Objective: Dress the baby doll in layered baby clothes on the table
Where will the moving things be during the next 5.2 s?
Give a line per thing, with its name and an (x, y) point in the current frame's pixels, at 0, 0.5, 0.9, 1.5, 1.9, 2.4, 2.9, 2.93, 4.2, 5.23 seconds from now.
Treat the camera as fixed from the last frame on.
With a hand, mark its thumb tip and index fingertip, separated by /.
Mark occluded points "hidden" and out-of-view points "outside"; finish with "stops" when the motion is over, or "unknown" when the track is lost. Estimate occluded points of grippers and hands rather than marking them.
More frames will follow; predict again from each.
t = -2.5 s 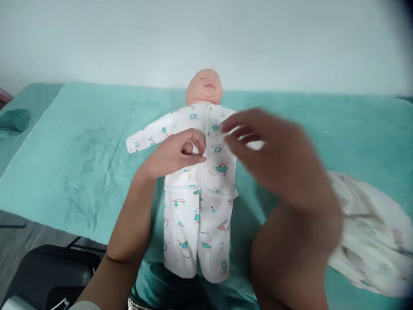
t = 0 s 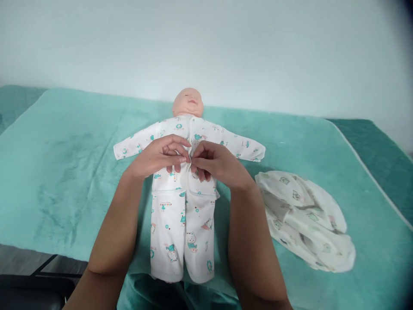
white baby shirt with teal print: (192, 151) (192, 148) (191, 151) (189, 151) (189, 150) (187, 156) (210, 159) (215, 158) (223, 155) (148, 161)
left hand: (188, 159)/(189, 147) (190, 158)/(189, 150) (188, 154)/(185, 155) (184, 152)/(184, 152) (184, 151)/(184, 152) (185, 145)/(176, 146) (160, 135)/(157, 141) (154, 133)/(152, 138) (143, 135)/(151, 127) (142, 135)/(149, 128)
right hand: (191, 163)/(196, 162) (190, 165)/(195, 159) (192, 166)/(194, 162) (188, 168)/(192, 169) (188, 168)/(191, 169) (187, 150)/(196, 161) (214, 149)/(218, 158) (219, 149)/(223, 158) (231, 132)/(222, 127) (166, 131)/(161, 129)

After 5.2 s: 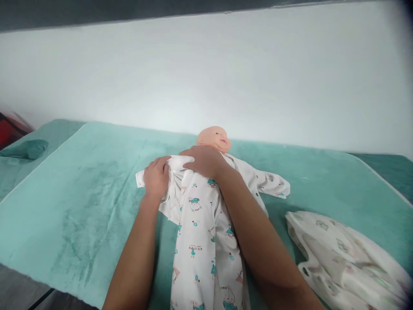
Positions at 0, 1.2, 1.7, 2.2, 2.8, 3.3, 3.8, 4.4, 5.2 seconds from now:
white baby shirt with teal print: (169, 191) (169, 188) (248, 201) (245, 198) (244, 194) (241, 199) (246, 204) stops
white baby pants with teal print: (203, 241) (203, 241) (203, 241) (203, 241) (203, 241) (203, 241) (198, 226) (197, 250) (198, 266)
baby doll: (212, 146) (212, 146) (211, 148) (208, 147) (200, 145) (191, 148) (194, 166) stops
left hand: (165, 165)/(171, 158) (161, 168)/(165, 156) (161, 171)/(161, 156) (243, 172)/(242, 171) (234, 165)/(236, 159) (224, 166)/(227, 161) (202, 174)/(194, 159) (191, 188)/(180, 194) (176, 250)/(174, 243)
right hand: (187, 163)/(183, 161) (194, 160)/(186, 158) (250, 174)/(240, 163) (251, 170)/(250, 161) (260, 168)/(255, 163) (277, 167)/(276, 163) (210, 177)/(209, 165) (213, 191)/(230, 202) (217, 259)/(228, 261)

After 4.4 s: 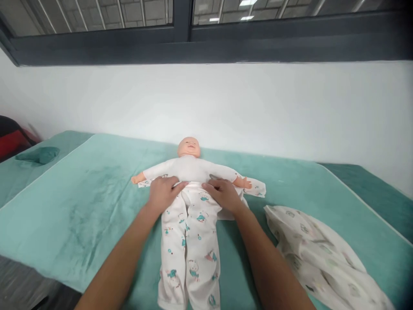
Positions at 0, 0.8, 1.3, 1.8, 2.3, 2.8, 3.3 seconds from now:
white baby pants with teal print: (189, 237) (190, 241) (187, 253) (186, 271) (182, 294) outside outside
left hand: (185, 184)/(176, 190) (171, 235)/(170, 229) (170, 266)/(160, 259) outside/(179, 279) outside unknown
right hand: (203, 186)/(216, 196) (205, 242)/(215, 244) (202, 267)/(212, 265) outside/(201, 297) outside (244, 234)/(256, 229) unknown

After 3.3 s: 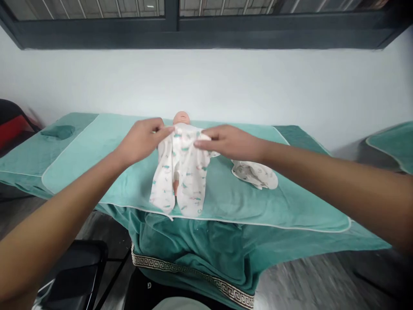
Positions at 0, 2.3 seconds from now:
white baby shirt with teal print: (214, 153) (189, 151)
white baby pants with teal print: (182, 168) (157, 172)
baby doll: (181, 119) (135, 128)
left hand: (175, 128)/(163, 139) (133, 151)/(140, 140)
right hand: (191, 149)/(208, 149) (175, 121)/(178, 127)

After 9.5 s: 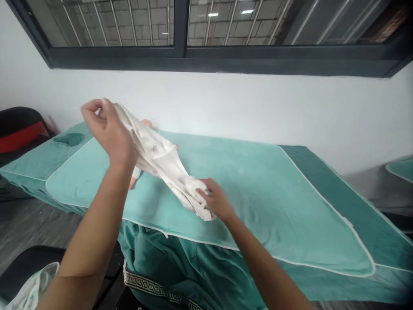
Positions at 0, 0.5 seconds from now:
cream patterned baby pants: (158, 157) (160, 178)
left hand: (106, 103)/(109, 107) (132, 125)/(132, 126)

